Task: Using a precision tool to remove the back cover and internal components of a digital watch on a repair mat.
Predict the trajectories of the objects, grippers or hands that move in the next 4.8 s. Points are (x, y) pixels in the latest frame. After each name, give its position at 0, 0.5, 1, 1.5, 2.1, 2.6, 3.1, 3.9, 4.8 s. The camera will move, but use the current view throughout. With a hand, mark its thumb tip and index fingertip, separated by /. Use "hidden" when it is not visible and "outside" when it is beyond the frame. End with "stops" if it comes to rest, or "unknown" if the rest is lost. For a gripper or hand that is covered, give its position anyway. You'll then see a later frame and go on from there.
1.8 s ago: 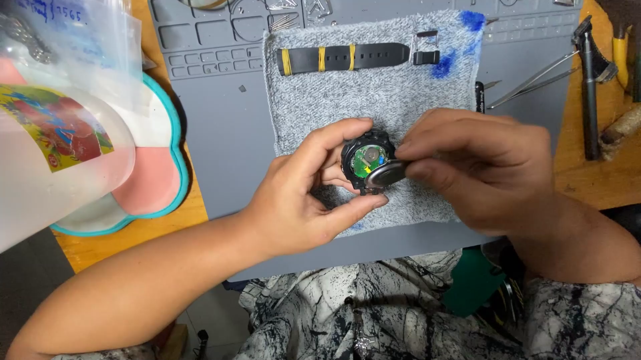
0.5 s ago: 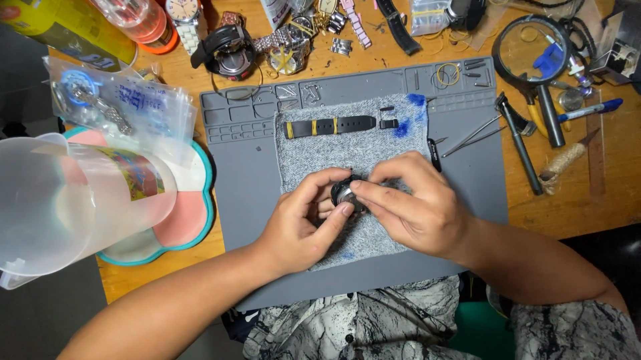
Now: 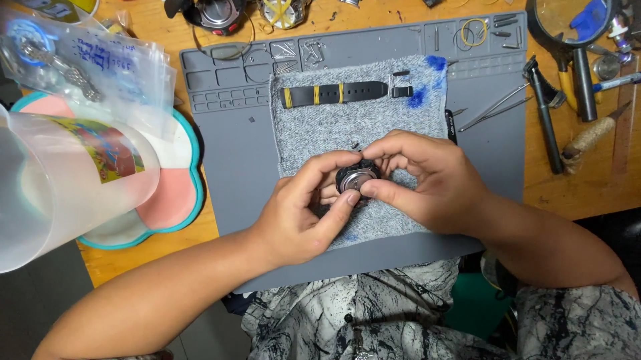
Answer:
black digital watch case: (357, 179) (359, 180) (360, 188) (355, 193) (350, 192) (354, 189) stops
round metal watch back cover: (358, 182) (360, 183) (361, 192) (356, 196) (352, 195) (355, 191) stops
dark gray precision screwdriver: (546, 122) (546, 122) (546, 122) (546, 122) (546, 122) (546, 122) (565, 111) hidden hidden
left hand: (351, 193)/(358, 155) (354, 191)/(359, 155) (354, 199)/(356, 172) (350, 204)/(355, 180) (345, 200)/(352, 188) (353, 204)/(363, 189) (334, 179)/(342, 170) (342, 178)/(345, 163) (348, 170)/(349, 161)
right hand: (367, 184)/(360, 158) (366, 188)/(352, 161) (369, 195)/(363, 170) (363, 201)/(360, 178) (395, 166)/(396, 159) (598, 133)/(604, 119) (568, 144)/(578, 133) (576, 42)/(577, 57) (471, 65)/(466, 54)

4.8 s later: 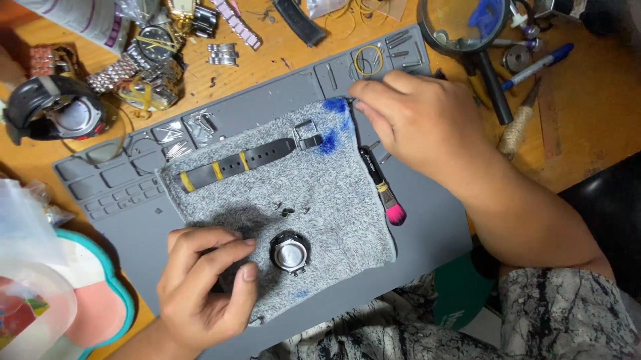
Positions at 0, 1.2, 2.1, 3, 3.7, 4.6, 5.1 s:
dark gray precision screwdriver: hidden (251, 264) (256, 271) (274, 268) (300, 237) (288, 205) (308, 227)
left hand: (248, 264)/(250, 248) (216, 282)/(219, 274) (242, 285)/(248, 268) (244, 298)/(245, 274) (222, 262)/(226, 242) (232, 242)/(221, 225) (223, 245)/(213, 235)
right hand: (363, 102)/(355, 91) (249, 266)/(213, 245) (263, 275)/(249, 249) (285, 285)/(282, 239) (310, 265)/(298, 215) (266, 224)/(261, 201) (290, 243)/(280, 210)

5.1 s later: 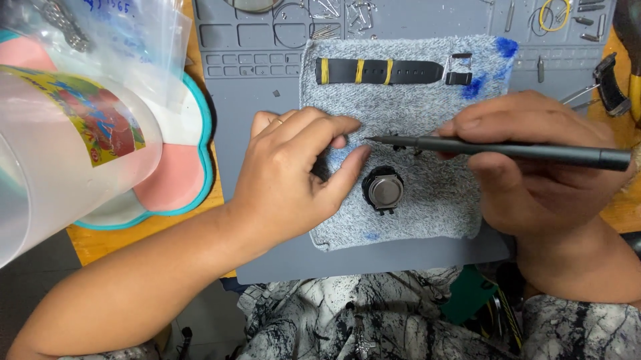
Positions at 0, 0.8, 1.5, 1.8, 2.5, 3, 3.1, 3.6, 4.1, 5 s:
dark gray precision screwdriver: (501, 150) (519, 163) (519, 159) (518, 158) (516, 158) (519, 153) (519, 155) (522, 175) (508, 192) (476, 226)
left hand: (363, 149)/(360, 133) (366, 146)/(370, 145) (365, 147)/(370, 147) (366, 148)/(370, 147) (366, 148)/(370, 147) (368, 152)/(371, 149) (373, 154)/(372, 148) (404, 243)/(410, 208) (394, 239)/(396, 203) (386, 235)/(400, 198)
right hand: (476, 161)/(467, 124) (533, 194)/(517, 149) (528, 178)/(515, 143) (525, 173)/(517, 141) (524, 178)/(520, 141) (514, 168)/(504, 129) (520, 172)/(508, 132) (524, 196)/(535, 154) (504, 221)/(509, 172) (442, 239)/(434, 193)

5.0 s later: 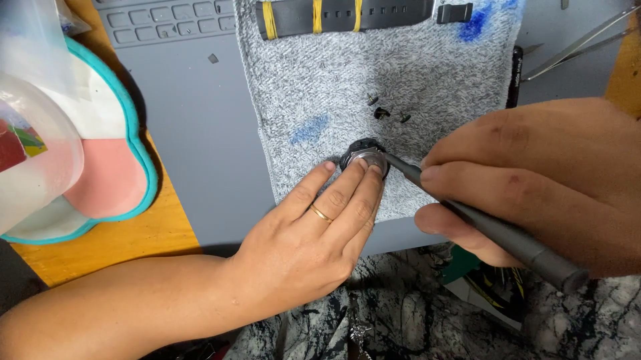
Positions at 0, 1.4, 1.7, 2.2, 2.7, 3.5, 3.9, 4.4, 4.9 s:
black digital watch case: (365, 160) (365, 158) (366, 158) (367, 164) (355, 174) (360, 175) (361, 174) (360, 171) (360, 169)
round metal watch back cover: (369, 164) (369, 162) (369, 161) (370, 167) (359, 176) (364, 177) (365, 177) (364, 175) (364, 171)
dark gray precision screwdriver: (481, 220) (463, 214) (460, 213) (472, 178) (444, 209) (477, 199) (532, 177) (512, 169) (508, 168)
left hand: (363, 231)/(382, 180) (364, 229)/(384, 178) (379, 228)/(384, 182) (386, 237)/(384, 191) (374, 248)/(365, 208) (380, 251)/(375, 192) (384, 247)/(377, 195) (381, 246)/(375, 192) (380, 242)/(375, 191)
right hand: (434, 237)/(421, 177) (434, 239)/(410, 179) (421, 231)/(409, 179) (421, 211)/(413, 160) (396, 218)/(409, 179) (431, 219)/(437, 180) (515, 215)/(484, 138) (493, 201)/(482, 139) (487, 196)/(482, 137)

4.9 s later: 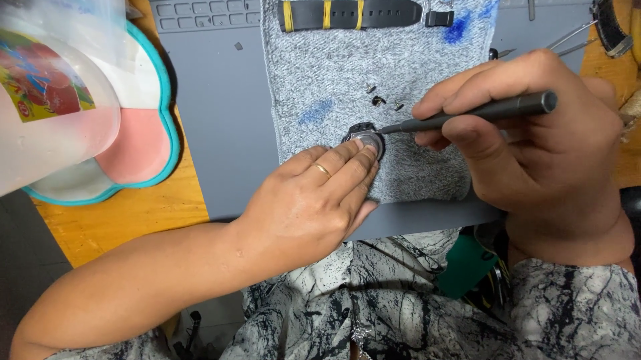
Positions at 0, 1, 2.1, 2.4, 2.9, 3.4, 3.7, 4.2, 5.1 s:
dark gray precision screwdriver: (471, 115) (449, 151) (451, 154) (454, 155) (450, 161) (444, 164) (445, 165) (445, 164) (454, 136)
right hand: (457, 136)/(453, 96) (416, 171)/(432, 126) (430, 176)/(445, 142) (448, 179)/(430, 145) (434, 183)/(442, 148) (416, 190)/(436, 126) (431, 191)/(436, 146) (416, 184)/(439, 152) (420, 166)/(433, 103)

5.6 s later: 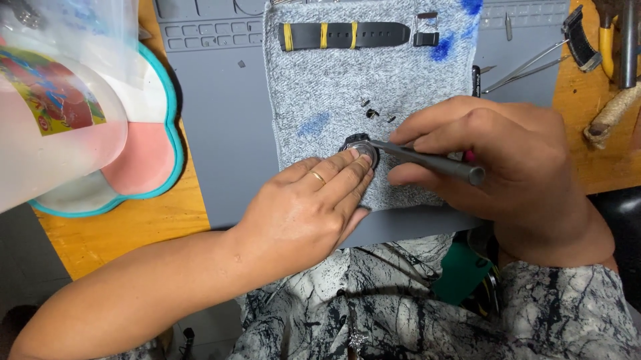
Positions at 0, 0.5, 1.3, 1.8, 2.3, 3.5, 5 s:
dark gray precision screwdriver: (429, 160) (435, 161) (432, 168) (430, 166) (443, 89) (469, 106) (438, 165)
left hand: (370, 211)/(371, 168) (372, 211)/(373, 170) (369, 215)/(371, 169) (367, 216)/(369, 171) (368, 212)/(361, 171) (324, 124)/(344, 114) (304, 97)/(321, 111)
right hand: (398, 187)/(420, 148) (421, 187)/(418, 150) (390, 179)/(423, 160) (387, 168)/(423, 164) (420, 98)/(447, 68) (495, 119)/(503, 77) (436, 192)/(458, 167)

